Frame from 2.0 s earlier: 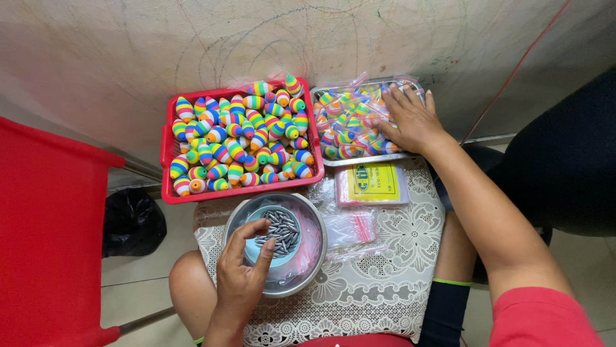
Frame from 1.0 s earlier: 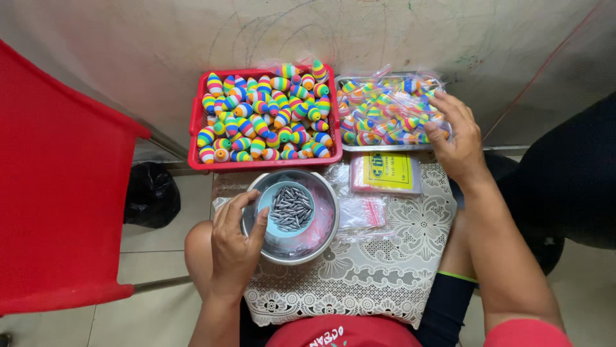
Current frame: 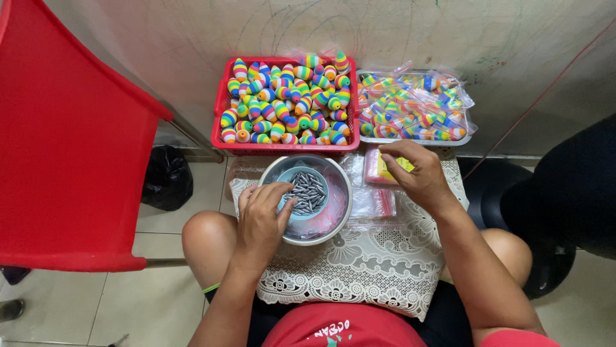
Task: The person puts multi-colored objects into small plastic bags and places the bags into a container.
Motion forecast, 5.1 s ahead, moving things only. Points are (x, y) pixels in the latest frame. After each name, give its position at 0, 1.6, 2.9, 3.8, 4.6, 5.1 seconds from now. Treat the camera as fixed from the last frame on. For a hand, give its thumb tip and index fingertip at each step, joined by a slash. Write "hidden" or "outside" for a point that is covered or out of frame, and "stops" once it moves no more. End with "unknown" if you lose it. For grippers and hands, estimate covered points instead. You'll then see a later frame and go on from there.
rainbow-striped oval float: hidden hidden hidden (263, 122) (297, 180) (294, 181)
left hand: (295, 199)/(295, 187) (260, 200)/(411, 239) (298, 199)/(297, 188) (285, 196)/(285, 184) (290, 203)/(286, 188) (338, 239)/(333, 218)
right hand: (383, 154)/(377, 149) (346, 146)/(343, 140) (242, 150)/(242, 126) (261, 123)/(264, 112) (310, 187)/(311, 179) (361, 215)/(361, 212)

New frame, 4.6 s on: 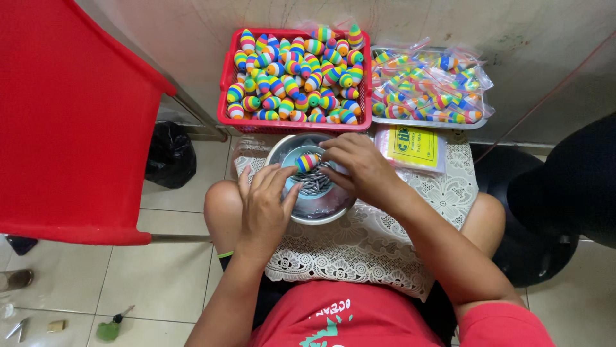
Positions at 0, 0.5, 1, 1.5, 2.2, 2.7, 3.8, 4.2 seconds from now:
small clear zip bag: hidden hidden hidden hidden (320, 181) (334, 186) (349, 156) (347, 154)
left hand: (301, 185)/(297, 169) (348, 224)/(344, 203) (359, 224)/(351, 200) (358, 217)/(350, 198) (309, 177)/(302, 176) (320, 183)/(307, 187) (221, 213)/(221, 220) (210, 168)/(212, 179)
right hand: (322, 169)/(324, 162) (374, 200)/(373, 197) (363, 212)/(363, 204) (363, 212)/(363, 208) (373, 209)/(367, 206) (349, 190)/(347, 191) (372, 154)/(376, 154) (364, 153)/(364, 157)

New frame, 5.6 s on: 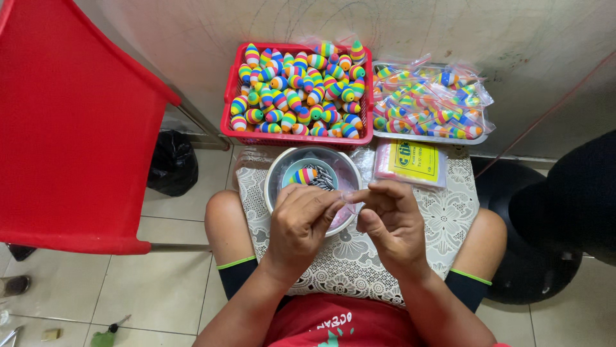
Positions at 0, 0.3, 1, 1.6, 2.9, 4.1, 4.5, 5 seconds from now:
left hand: (340, 203)/(343, 198) (345, 210)/(344, 192) (353, 224)/(341, 185) (336, 209)/(335, 208) (327, 203)/(331, 202) (325, 200)/(325, 201) (323, 199)/(323, 200) (344, 218)/(327, 180)
right hand: (364, 212)/(370, 187) (351, 216)/(351, 200) (360, 207)/(363, 203) (369, 208)/(363, 204) (364, 212)/(359, 210) (363, 211)/(358, 204) stops

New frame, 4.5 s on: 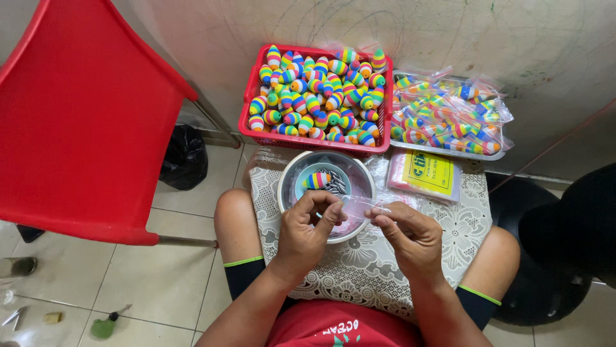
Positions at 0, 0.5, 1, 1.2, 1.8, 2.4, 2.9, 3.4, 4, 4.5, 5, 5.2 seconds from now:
small clear zip bag: (356, 207) (354, 206) (362, 215) (359, 217) (359, 218) (359, 217) (355, 219) (340, 209) (313, 197) (266, 180) (276, 181) (287, 184)
left hand: (339, 202)/(339, 204) (361, 223)/(347, 184) (369, 226)/(370, 204) (370, 229)/(366, 205) (370, 227)/(365, 204) (368, 227)/(364, 205) (367, 226)/(362, 205) (353, 219)/(346, 203) (327, 204)/(322, 189) (285, 181)/(273, 161) (299, 188)/(282, 163) (304, 192)/(287, 166)
right hand: (377, 218)/(373, 210) (375, 215)/(370, 207) (366, 225)/(360, 217) (368, 228)/(362, 217) (367, 229)/(360, 218) (364, 232)/(358, 218) (361, 235)/(354, 219) (393, 217)/(389, 210) (414, 169)/(410, 184) (405, 110)/(401, 122) (312, 187)/(318, 177) (309, 188)/(313, 182)

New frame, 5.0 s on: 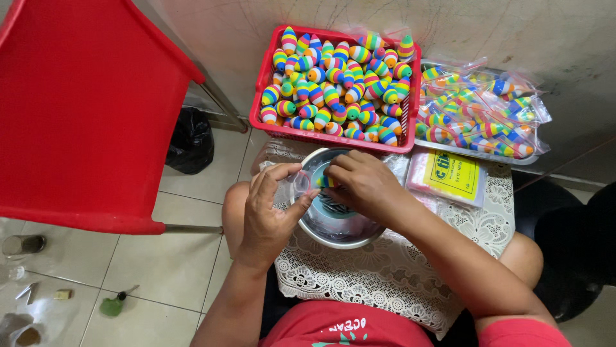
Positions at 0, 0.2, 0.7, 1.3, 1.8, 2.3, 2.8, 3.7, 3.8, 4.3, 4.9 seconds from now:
rainbow-striped oval float: (326, 180) (337, 179) (368, 176) (380, 191) (370, 194) (374, 196) (368, 202) (349, 206) (349, 205) (344, 204) (363, 227)
small clear zip bag: (292, 185) (303, 190) (314, 195) (345, 200) (349, 203) (353, 204) (356, 205) (357, 205) (357, 205) (353, 206) (363, 223)
left hand: (316, 193)/(299, 166) (322, 198)/(304, 169) (339, 203)/(320, 171) (364, 211)/(352, 177) (367, 217)/(360, 181) (370, 215)/(363, 184) (374, 217)/(363, 188) (364, 223)/(356, 196) (365, 221)/(359, 197) (362, 216)/(354, 199) (372, 220)/(371, 213)
right hand: (328, 188)/(334, 178) (324, 188)/(328, 182) (360, 185)/(361, 159) (381, 202)/(402, 184) (372, 205)/(386, 187) (384, 203)/(389, 183) (376, 207)/(381, 191) (372, 217)/(371, 211) (372, 219)/(370, 213) (369, 221)/(365, 213) (370, 225)/(367, 223)

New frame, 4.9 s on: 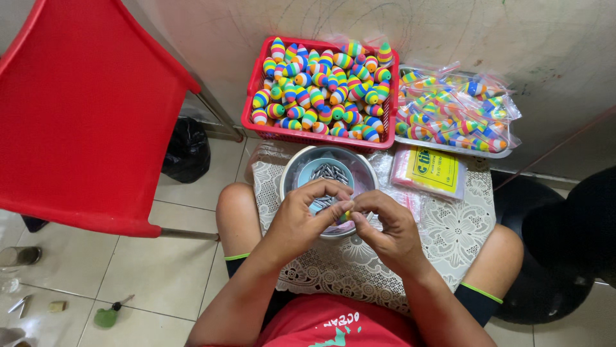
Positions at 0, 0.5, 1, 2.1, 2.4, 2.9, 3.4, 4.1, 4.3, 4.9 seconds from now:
left hand: (351, 206)/(350, 201) (353, 204)/(352, 207) (355, 208)/(354, 209) (349, 202)/(349, 201) (350, 202)/(349, 202) (348, 204)/(348, 205) (349, 205)/(349, 206) (344, 203)/(345, 205) (339, 202)/(341, 203) (334, 200)/(336, 202)
right hand: (351, 212)/(348, 211) (349, 218)/(351, 220) (355, 214)/(357, 211) (353, 206)/(355, 207) (353, 207)/(355, 206) (351, 209)/(355, 210) (352, 211)/(355, 212) (353, 214)/(356, 218) stops

